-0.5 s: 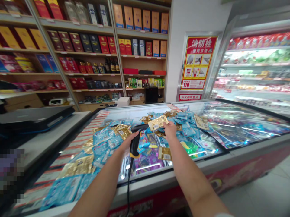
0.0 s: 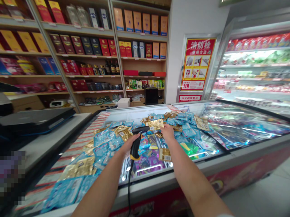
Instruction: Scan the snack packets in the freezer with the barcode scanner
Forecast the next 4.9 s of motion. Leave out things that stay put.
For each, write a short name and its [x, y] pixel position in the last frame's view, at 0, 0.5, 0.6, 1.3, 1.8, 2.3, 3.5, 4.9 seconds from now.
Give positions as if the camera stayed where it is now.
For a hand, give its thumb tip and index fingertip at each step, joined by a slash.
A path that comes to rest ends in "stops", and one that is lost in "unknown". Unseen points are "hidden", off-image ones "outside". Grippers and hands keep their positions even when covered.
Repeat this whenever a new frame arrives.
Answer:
black and yellow barcode scanner: [136, 142] [138, 145] [137, 145] [137, 146] [138, 145] hidden [145, 170] [142, 173]
gold snack packet: [155, 125] [135, 131] [123, 136] [123, 136] [123, 136] [123, 136] [123, 136] hidden
gold snack packet: [165, 154] [165, 154] [165, 154] [165, 154] [155, 145] [166, 155] [163, 160] hidden
right hand: [160, 126]/[160, 127] [146, 135]/[148, 136] [142, 140]/[147, 141] [168, 160]/[161, 148] [159, 131]/[161, 129] [167, 147]/[168, 139] [167, 152]/[168, 151] unknown

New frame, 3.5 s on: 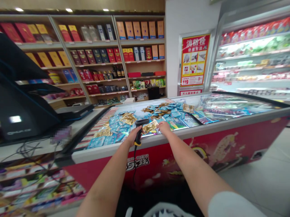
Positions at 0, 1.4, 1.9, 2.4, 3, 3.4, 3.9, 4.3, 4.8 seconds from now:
black and yellow barcode scanner: [139, 131] [137, 132] [138, 131] [140, 130] [142, 129] [143, 130] [140, 129] [137, 127] [141, 120]
gold snack packet: [151, 127] hidden [126, 122] stops
blue snack packet: hidden hidden [163, 120] [158, 120] [153, 123] [153, 124] [147, 120] [127, 115] [127, 115]

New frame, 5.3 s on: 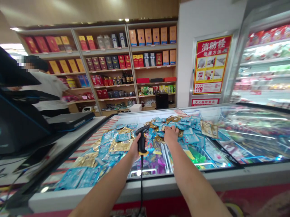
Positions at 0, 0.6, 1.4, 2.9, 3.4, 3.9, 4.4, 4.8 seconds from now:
gold snack packet: [161, 134] [152, 130] [153, 134] [138, 133] [124, 136] stops
blue snack packet: hidden hidden hidden hidden hidden [163, 134] [155, 133] [157, 132]
right hand: [167, 131]/[164, 129] [155, 130]/[153, 129] [158, 134]/[156, 130] [151, 132]/[150, 134] [161, 129]/[158, 126] [171, 128]/[169, 128] [157, 134]/[156, 134] [161, 134]/[159, 128]

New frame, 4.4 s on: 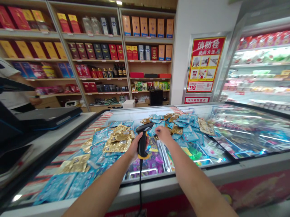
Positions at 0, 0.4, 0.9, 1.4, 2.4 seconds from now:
black and yellow barcode scanner: [143, 141] [142, 140] [142, 140] [142, 140] [136, 136]
blue snack packet: [153, 131] [155, 130] [154, 129] [154, 127] [144, 140]
right hand: [156, 131]/[154, 131] [160, 132]/[157, 126] [160, 132]/[158, 125] [157, 129]/[157, 124] [142, 129]/[141, 128]

